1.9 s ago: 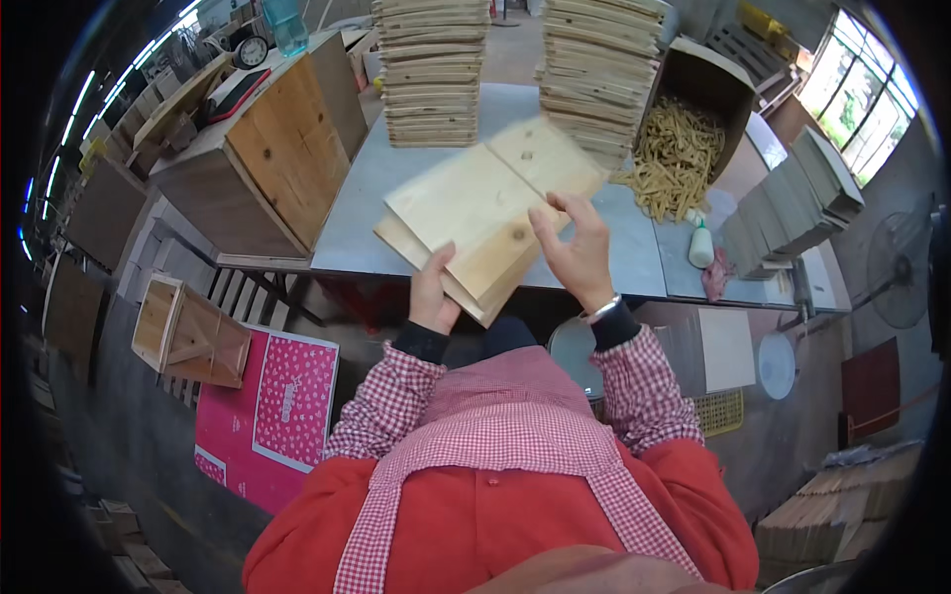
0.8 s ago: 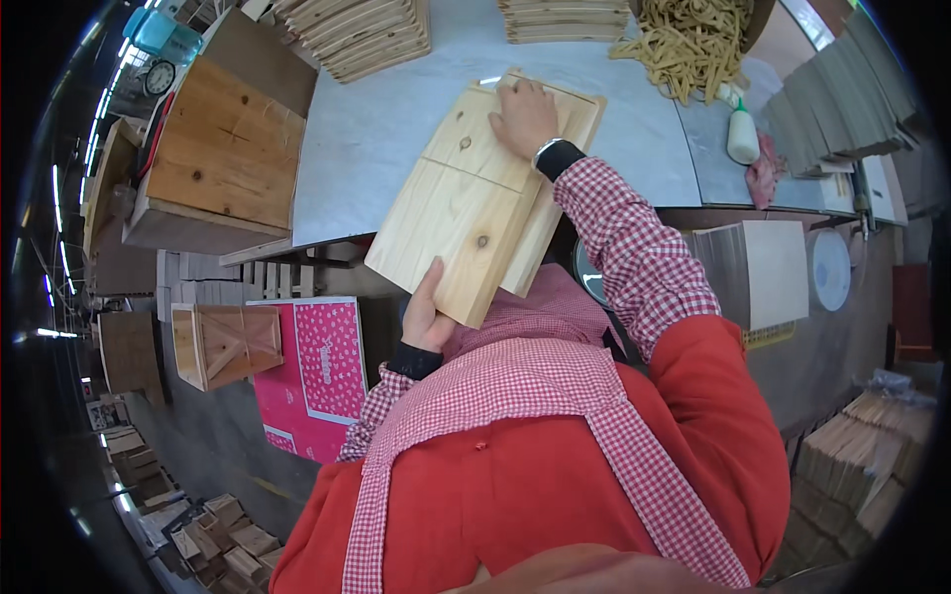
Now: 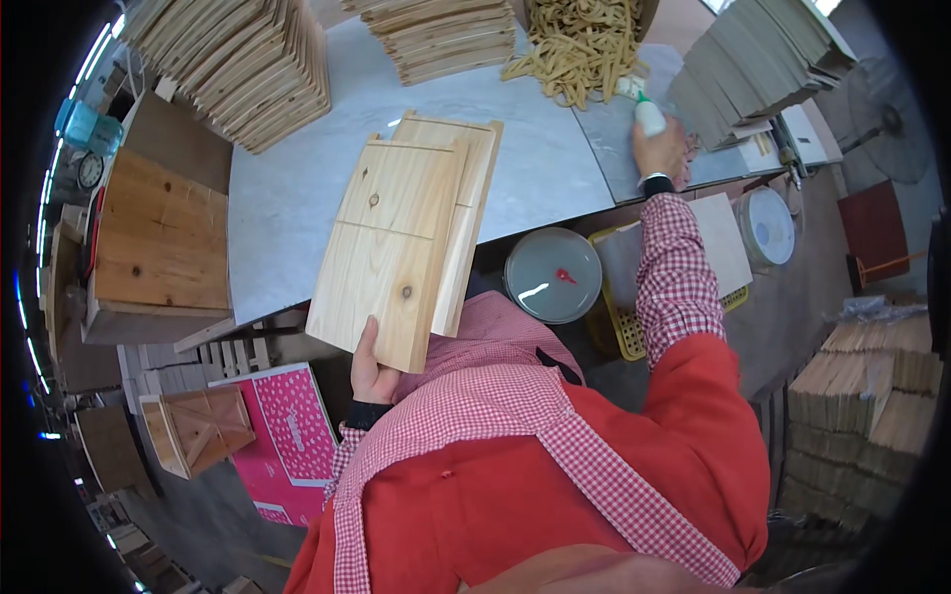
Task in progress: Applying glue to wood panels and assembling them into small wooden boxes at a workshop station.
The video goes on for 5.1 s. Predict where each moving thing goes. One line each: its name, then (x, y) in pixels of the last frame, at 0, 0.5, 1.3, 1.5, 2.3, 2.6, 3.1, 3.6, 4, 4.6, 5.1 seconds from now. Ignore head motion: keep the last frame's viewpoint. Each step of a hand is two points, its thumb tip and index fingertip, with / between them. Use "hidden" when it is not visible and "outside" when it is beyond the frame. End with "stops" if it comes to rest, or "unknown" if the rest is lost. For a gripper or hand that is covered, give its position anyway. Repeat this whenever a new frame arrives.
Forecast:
white glue bottle with green nozzle: (648, 116) (502, 108) (503, 107) (531, 112) (437, 122) (488, 134) (369, 208) (452, 222) (521, 208) (530, 152) (507, 229)
right hand: (635, 124)/(665, 122) (510, 98)/(527, 95) (502, 106)/(525, 84) (530, 104)/(560, 88) (436, 114)/(468, 94) (486, 124)/(522, 105) (371, 194)/(404, 170) (458, 212)/(486, 183) (541, 189)/(548, 191) (545, 135)/(552, 148) (524, 207)/(529, 209)

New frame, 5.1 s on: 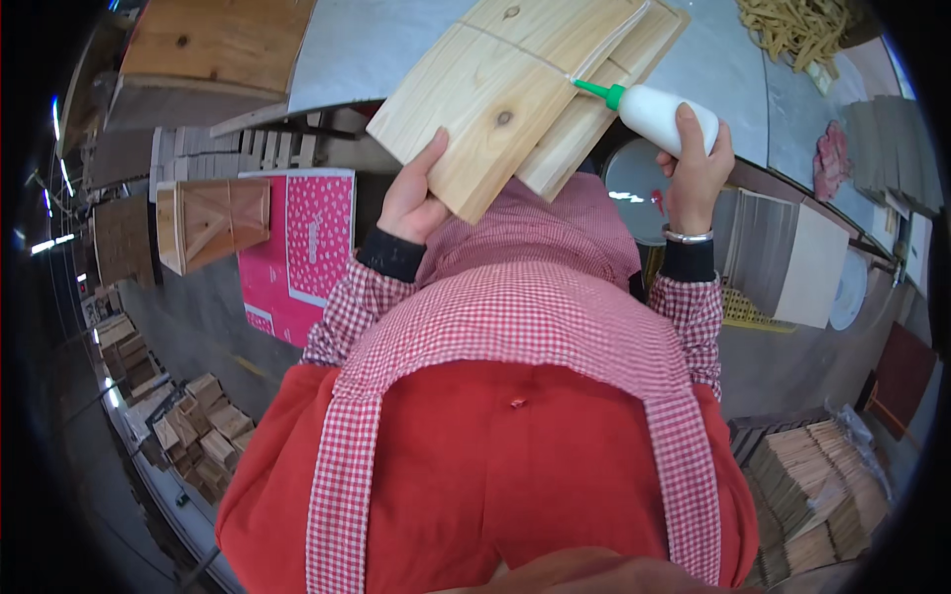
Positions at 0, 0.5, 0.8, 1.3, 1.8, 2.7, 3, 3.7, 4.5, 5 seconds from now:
grooved pine panel with two dark knots: (498, 82) (506, 91) (507, 89) outside hidden hidden hidden hidden hidden hidden
narrow grooved pine panel with small knots: (582, 126) (582, 126) (582, 126) (582, 126) (582, 126) (543, 74) (547, 70) (555, 61) (553, 55) (548, 55)
white glue bottle with green nozzle: (663, 117) (574, 219) (562, 217) (734, 170) (770, 190) (585, 16) (658, 65) (740, 90) (720, 91) (639, 198)
left hand: (440, 135)/(453, 130) (446, 127)/(459, 121) (448, 124)/(461, 120) (335, 97)/(364, 62) unknown
right hand: (688, 107)/(686, 112) (589, 209)/(604, 189) (578, 209)/(602, 184) (774, 207)/(757, 168) (811, 232)/(783, 194) (576, 10)/(623, 4) (651, 59)/(693, 54) (762, 92)/(752, 102) (741, 84)/(738, 97) (654, 191)/(669, 180)

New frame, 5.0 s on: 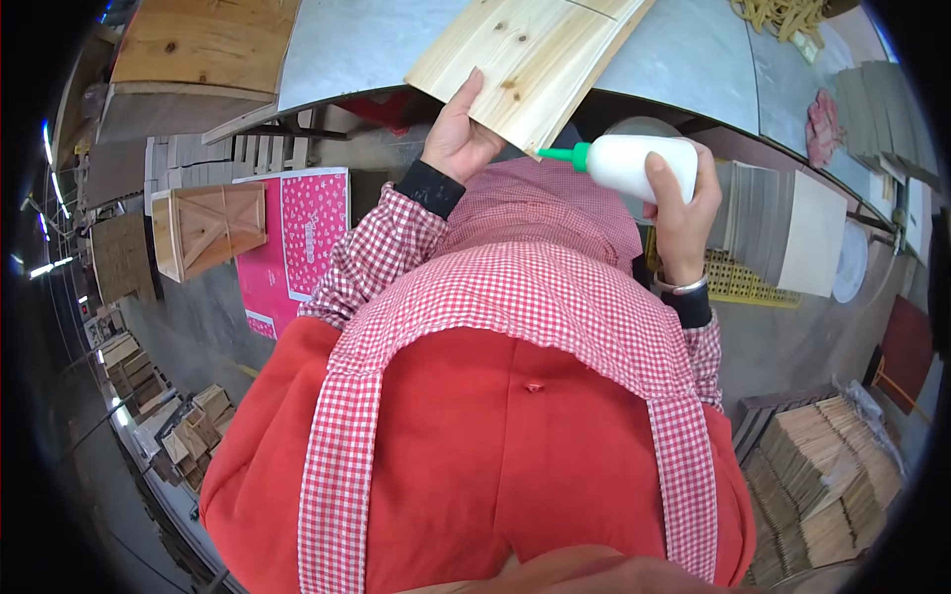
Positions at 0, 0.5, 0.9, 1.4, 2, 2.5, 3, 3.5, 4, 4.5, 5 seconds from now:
narrow grooved pine panel with small knots: (538, 37) (539, 28) (420, 27) (375, 28) (359, 30) stops
white glue bottle with green nozzle: (639, 166) (634, 157) (716, 108) (703, 56) (695, 51) (703, 49) (730, 69) (746, 58) outside outside outside
left hand: (475, 74)/(500, 70) (473, 68)/(498, 62) (381, 81)/(399, 67) (333, 79)/(331, 112) unknown
right hand: (654, 156)/(667, 147) (657, 154)/(665, 141) (758, 124)/(725, 105) (754, 79)/(717, 61) (735, 65)/(711, 59) (742, 65)/(719, 54) (784, 95)/(740, 66) (797, 81)/(763, 65) outside outside outside

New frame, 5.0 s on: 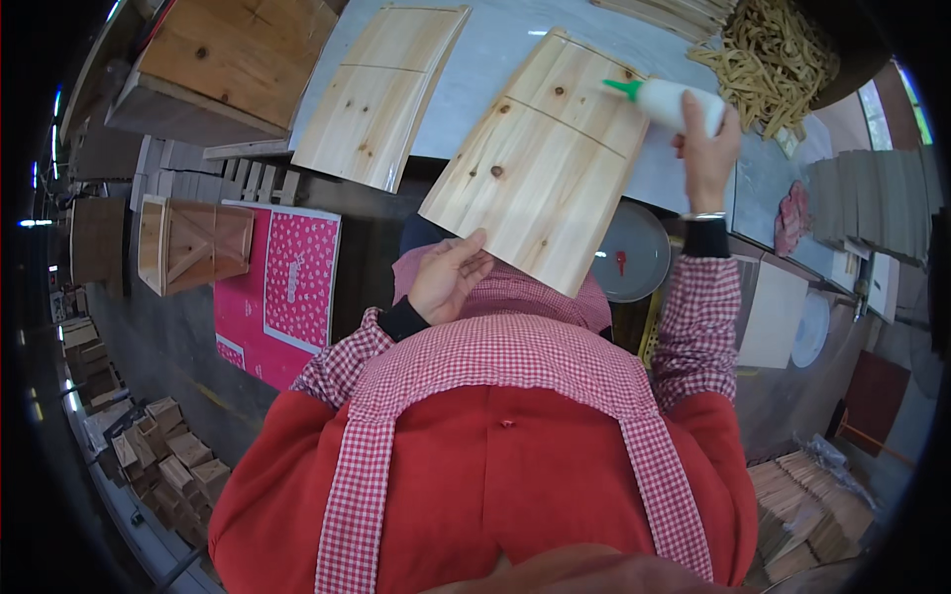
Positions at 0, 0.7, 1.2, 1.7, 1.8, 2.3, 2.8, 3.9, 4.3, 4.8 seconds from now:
wide grooved pine panel with many knots: (542, 156) (541, 165) (538, 154) (530, 148) (530, 147) (528, 140) (518, 136) (518, 129) (496, 101) hidden
white glue bottle with green nozzle: (676, 105) (658, 158) (697, 209) (722, 116) (719, 110) (697, 157) (640, 254) (735, 110) (697, 134) (748, 168)
left hand: (476, 233)/(473, 244) (495, 240)/(503, 250) (471, 220)/(488, 229) (462, 220)/(479, 211) (461, 218)/(480, 210) (460, 208)/(482, 197) (467, 169)/(488, 158) (426, 199)/(456, 188) (408, 175)/(431, 157) unknown
right hand: (688, 94)/(699, 104) (662, 150)/(684, 145) (726, 205)/(714, 205) (745, 115)/(736, 122) (740, 105)/(735, 116) (724, 147)/(716, 156) (665, 243)/(667, 230) (757, 109)/(750, 117) (731, 138)/(722, 136) (785, 199)/(756, 175)

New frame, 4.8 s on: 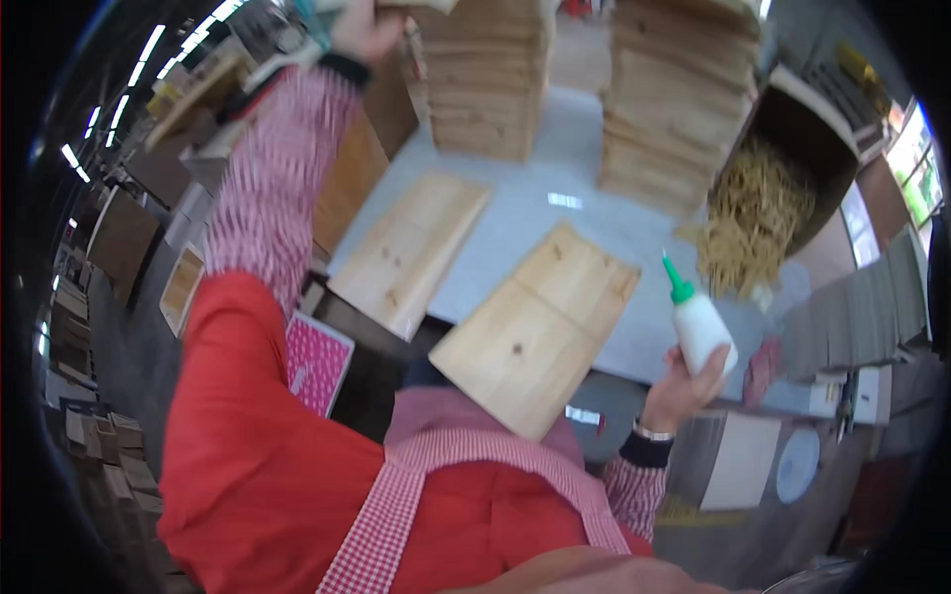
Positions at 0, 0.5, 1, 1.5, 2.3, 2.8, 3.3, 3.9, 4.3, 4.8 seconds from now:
wide grooved pine panel with one central knot: (538, 327) (538, 327) (531, 326) (531, 327) (530, 329) (532, 329) (533, 320) (533, 309) (515, 297) (519, 276)
white glue bottle with green nozzle: (700, 328) (650, 299) (602, 234) (664, 275) (610, 323) (647, 371) (689, 288) (655, 342) (612, 402) (631, 394)
left hand: outside (436, 169)/(457, 185) (475, 395)/(489, 401) (484, 374)/(498, 370) (498, 388)/(513, 380) (492, 380)/(506, 371) (476, 378)/(492, 368) (479, 359)/(495, 349) (482, 326)/(501, 315) (482, 311)/(498, 295)
right hand: (732, 349)/(709, 333) (675, 299)/(664, 300) (605, 225)/(632, 226) (666, 265)/(689, 264) (614, 315)/(639, 308) (665, 362)/(667, 363) (702, 279)/(700, 291) (674, 330)/(673, 335) (632, 389)/(639, 381) (652, 391)/(657, 380)

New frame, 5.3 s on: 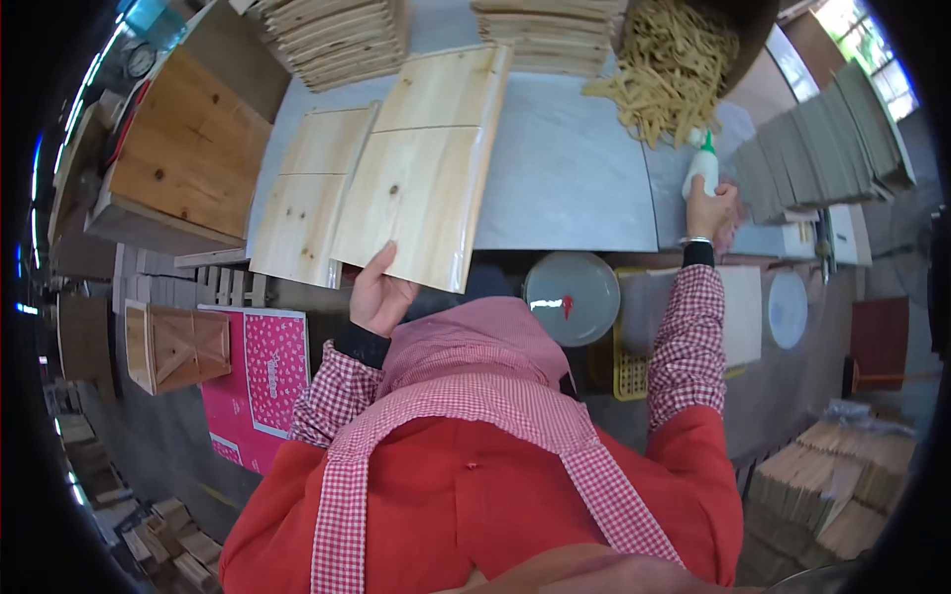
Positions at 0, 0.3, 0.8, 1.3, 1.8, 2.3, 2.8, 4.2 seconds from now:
grooved pine panel with two dark knots: hidden outside outside (553, 59) (499, 173) (494, 177) (502, 178) (483, 178)
wide grooved pine panel with one central knot: (422, 163) (412, 152) (356, 145) (293, 197) (307, 196) (374, 157) (407, 155) (385, 159)
left hand: (384, 248)/(402, 227) (383, 246)/(398, 223) (343, 252)/(360, 221) (286, 289)/(295, 251) (325, 267)/(316, 235) (390, 232)/(383, 218) (417, 246)/(406, 239) (407, 241)/(402, 231)
right hand: (701, 177)/(718, 191) (691, 86)/(699, 88) outside (659, 156)/(572, 93) (528, 247)/(496, 213) (514, 262)/(487, 225) (507, 273)/(488, 233) unknown

